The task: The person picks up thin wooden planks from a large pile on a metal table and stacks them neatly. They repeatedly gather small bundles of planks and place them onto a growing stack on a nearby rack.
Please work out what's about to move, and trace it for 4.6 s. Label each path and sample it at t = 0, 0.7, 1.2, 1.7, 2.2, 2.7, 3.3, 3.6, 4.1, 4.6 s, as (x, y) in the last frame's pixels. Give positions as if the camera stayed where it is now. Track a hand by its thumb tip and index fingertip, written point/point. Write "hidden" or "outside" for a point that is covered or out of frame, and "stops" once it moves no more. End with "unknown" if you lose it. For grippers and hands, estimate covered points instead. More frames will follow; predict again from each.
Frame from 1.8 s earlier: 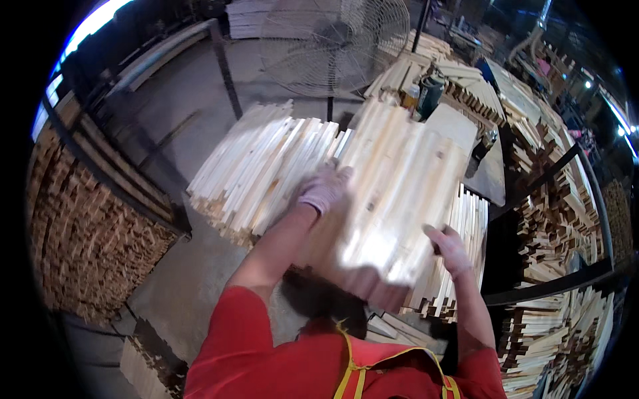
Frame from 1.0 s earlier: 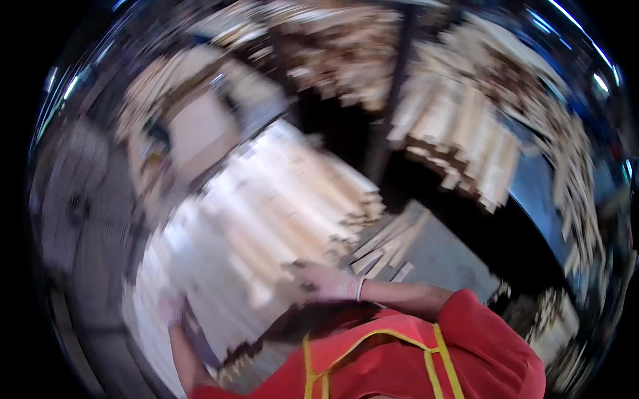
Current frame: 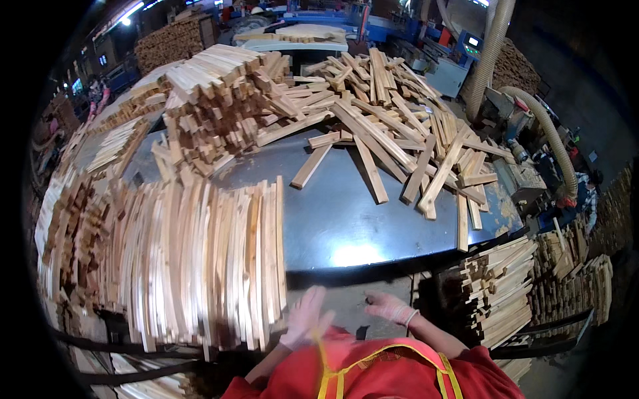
thin wooden plank: (313, 165) (311, 166) (314, 188) (278, 239) hidden hidden hidden hidden hidden hidden
pair of wooden planks: (374, 138) (359, 127) (373, 139) (306, 229) (296, 216) (296, 216) hidden hidden hidden hidden
thin wooden plank: hidden hidden hidden (365, 136) (365, 136) (335, 141) (290, 229) hidden hidden hidden
small bunch of wooden planks: hidden hidden hidden (366, 163) (373, 162) (360, 160) (307, 223) (295, 238) stops
thin wooden plank: hidden hidden hidden (372, 161) (372, 161) (372, 161) (372, 161) (366, 163) (362, 207) (347, 219)
thin wooden plank: hidden hidden hidden hidden hidden (408, 137) (408, 137) (408, 137) (410, 138) (370, 213)
left hand: (331, 314)/(321, 289) (309, 192)/(293, 174) (313, 208)/(305, 209) (318, 299)/(295, 286) (321, 243)/(304, 219) (365, 193)/(355, 192) (342, 280)/(317, 261) (345, 269)/(325, 244) (352, 245)/(337, 222) (352, 258)/(351, 255)
right hand: (365, 309)/(366, 292) (376, 166)/(381, 143) (375, 144)/(372, 137) (312, 258)/(315, 245) (368, 170)/(375, 158) (364, 190)/(357, 184) (315, 247)/(315, 234) (337, 187)/(334, 176) (407, 154)/(409, 147) (375, 247)/(375, 239)

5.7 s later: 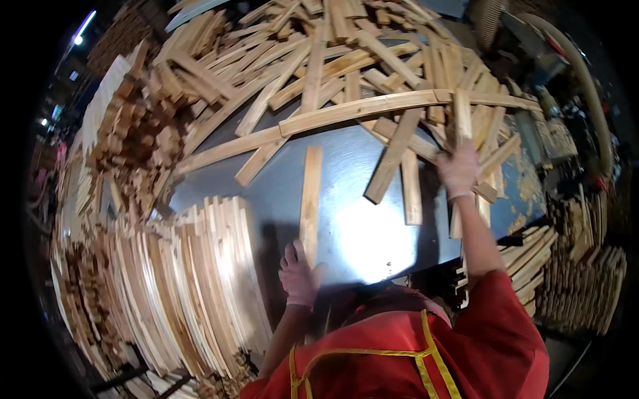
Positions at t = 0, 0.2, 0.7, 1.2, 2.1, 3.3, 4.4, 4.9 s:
thin wooden plank: (310, 211) (305, 227) (264, 248) hidden hidden hidden hidden hidden
thin wooden plank: (463, 150) (450, 142) (271, 245) (262, 243) hidden hidden hidden hidden
thin wooden plank: (230, 150) (230, 150) (230, 150) (214, 166) (273, 234) hidden hidden hidden
thin wooden plank: hidden hidden (348, 133) (348, 133) (348, 133) (297, 238) hidden hidden
thin wooden plank: hidden hidden hidden hidden (387, 129) (328, 230) hidden hidden
thin wooden plank: hidden hidden hidden hidden hidden hidden (308, 201) (288, 232)
thin wooden plank: hidden hidden hidden hidden hidden (331, 86) (331, 86) (328, 114)
thin wooden plank: hidden hidden hidden hidden hidden hidden (392, 170) (384, 182)
left hand: (323, 267)/(299, 242) (309, 279)/(298, 261) (291, 294)/(270, 281) (278, 290)/(267, 277) (286, 284)/(269, 266) (319, 302)/(306, 289) (344, 235)/(331, 221) (306, 285)/(281, 269)
right hand: (419, 162)/(427, 165) (439, 168)/(446, 154) (278, 266)/(280, 251) (254, 168)/(252, 145) (309, 280)/(302, 266) (326, 241)/(328, 233) (359, 241)/(350, 230) (366, 151)/(366, 134)

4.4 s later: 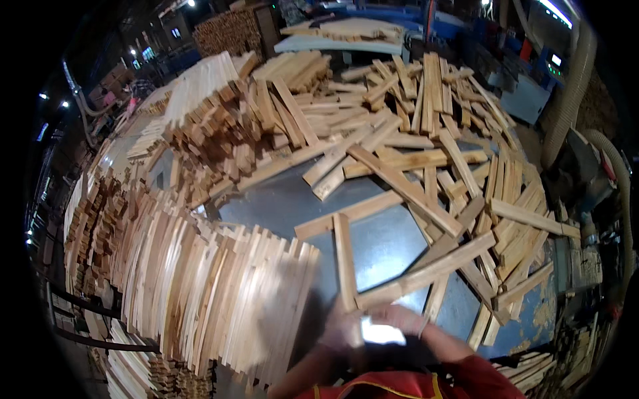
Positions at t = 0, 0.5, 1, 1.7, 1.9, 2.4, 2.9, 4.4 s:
thin wooden plank: (345, 269) (315, 287) hidden hidden hidden hidden hidden hidden
thin wooden plank: (404, 190) (394, 206) (320, 319) (316, 293) hidden hidden hidden hidden
thin wooden plank: (427, 271) (417, 279) (417, 279) (347, 287) (321, 295) (321, 295) hidden hidden
thin wooden plank: hidden hidden hidden (408, 254) (408, 254) (394, 287) (327, 305) hidden
thin wooden plank: hidden hidden hidden (442, 273) (442, 273) (442, 273) (442, 273) (433, 317)
left hand: (363, 310)/(357, 294) (309, 336)/(294, 314) (330, 338)/(336, 329) (316, 345)/(304, 325) (316, 343)/(307, 322) (317, 339)/(311, 319) (323, 349)/(315, 328) (330, 346)/(324, 324)
right hand: (373, 320)/(370, 308) (412, 247)/(418, 230) (367, 336)/(366, 314) (344, 284)/(350, 285) (348, 273)/(357, 265) (386, 296)/(405, 270) (363, 277)/(367, 263) (423, 315)/(442, 304)

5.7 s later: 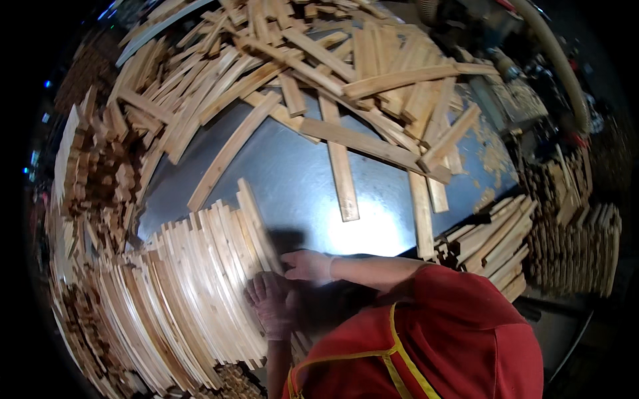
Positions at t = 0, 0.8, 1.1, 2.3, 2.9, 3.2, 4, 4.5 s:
thin wooden plank: hidden (413, 172) (272, 242) (297, 243) (297, 243) (297, 243) hidden hidden
brownish wooden plank: hidden hidden hidden hidden (353, 126) (315, 138) (289, 260) (289, 248)
left hand: (286, 293)/(266, 275) (290, 286)/(266, 269) (298, 281)/(273, 264) (281, 354)/(277, 351) (250, 376)/(268, 354) (263, 304)/(247, 287) (227, 360)/(205, 361) (295, 361)/(287, 354)
right hand: (292, 267)/(290, 254) (382, 236)/(386, 212) (317, 294)/(311, 276) (312, 255)/(309, 240) (317, 191)/(318, 186) (317, 124)/(317, 124) (287, 260)/(297, 229) (305, 255)/(297, 242)

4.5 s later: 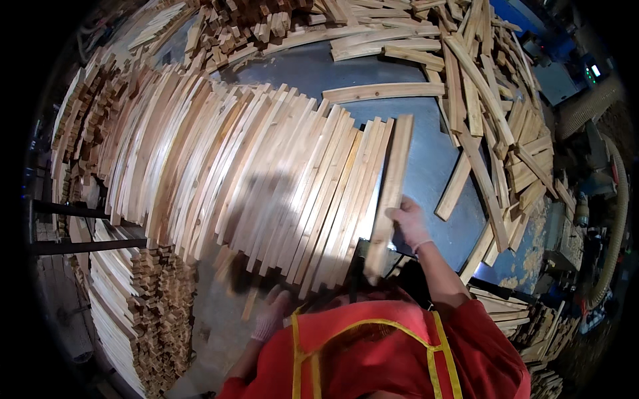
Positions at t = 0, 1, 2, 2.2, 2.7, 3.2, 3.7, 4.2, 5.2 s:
yellowish wooden plank: (336, 195) (336, 195) (276, 201) (283, 189) hidden hidden hidden hidden hidden
thin wooden plank: hidden hidden hidden hidden (482, 178) (476, 170) (471, 162) (372, 174) hidden
thin wooden plank: hidden hidden hidden hidden hidden hidden hidden (443, 96) (429, 161)
left hand: (291, 293)/(283, 282) (300, 296)/(294, 289) (277, 215)/(259, 196) (293, 225)/(270, 205) (266, 221)/(257, 201) (342, 238)/(338, 225) (343, 246)/(336, 216) (354, 252)/(346, 219) (352, 243)/(354, 222)
right hand: (387, 211)/(385, 196) (365, 217)/(371, 197) (380, 192)/(392, 172) (361, 207)/(367, 185) (394, 134)/(398, 127) (411, 74)/(411, 72) (468, 198)/(481, 178) (368, 190)/(370, 182) (430, 181)/(430, 175)

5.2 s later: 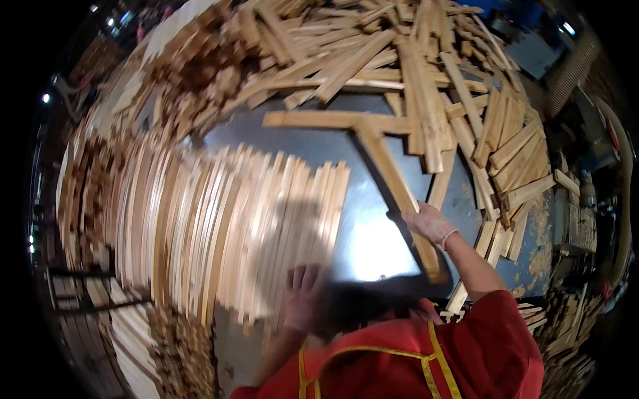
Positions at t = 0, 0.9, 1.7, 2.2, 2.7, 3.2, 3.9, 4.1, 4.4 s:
bundle of pale planks: hidden (345, 242) (360, 209) (316, 244) (316, 247) (304, 247) stops
yellow-edged wooden plank: hidden hidden hidden hidden hidden hidden (350, 249) (299, 237) hidden
left hand: (328, 291)/(326, 272) (297, 279)/(285, 271) (301, 231)/(280, 199) (263, 267)/(268, 248) (292, 316)/(307, 312) (253, 291)/(271, 280) (227, 288)/(211, 267) (197, 301)/(180, 296) (176, 284)/(184, 282)
right hand: (402, 216)/(405, 207) (363, 217)/(377, 202) (387, 214)/(400, 175) (360, 266)/(360, 249) (337, 268)/(340, 244) (342, 273)/(339, 244) (339, 296)/(354, 267) (295, 269)/(309, 242) (227, 259)/(243, 251)

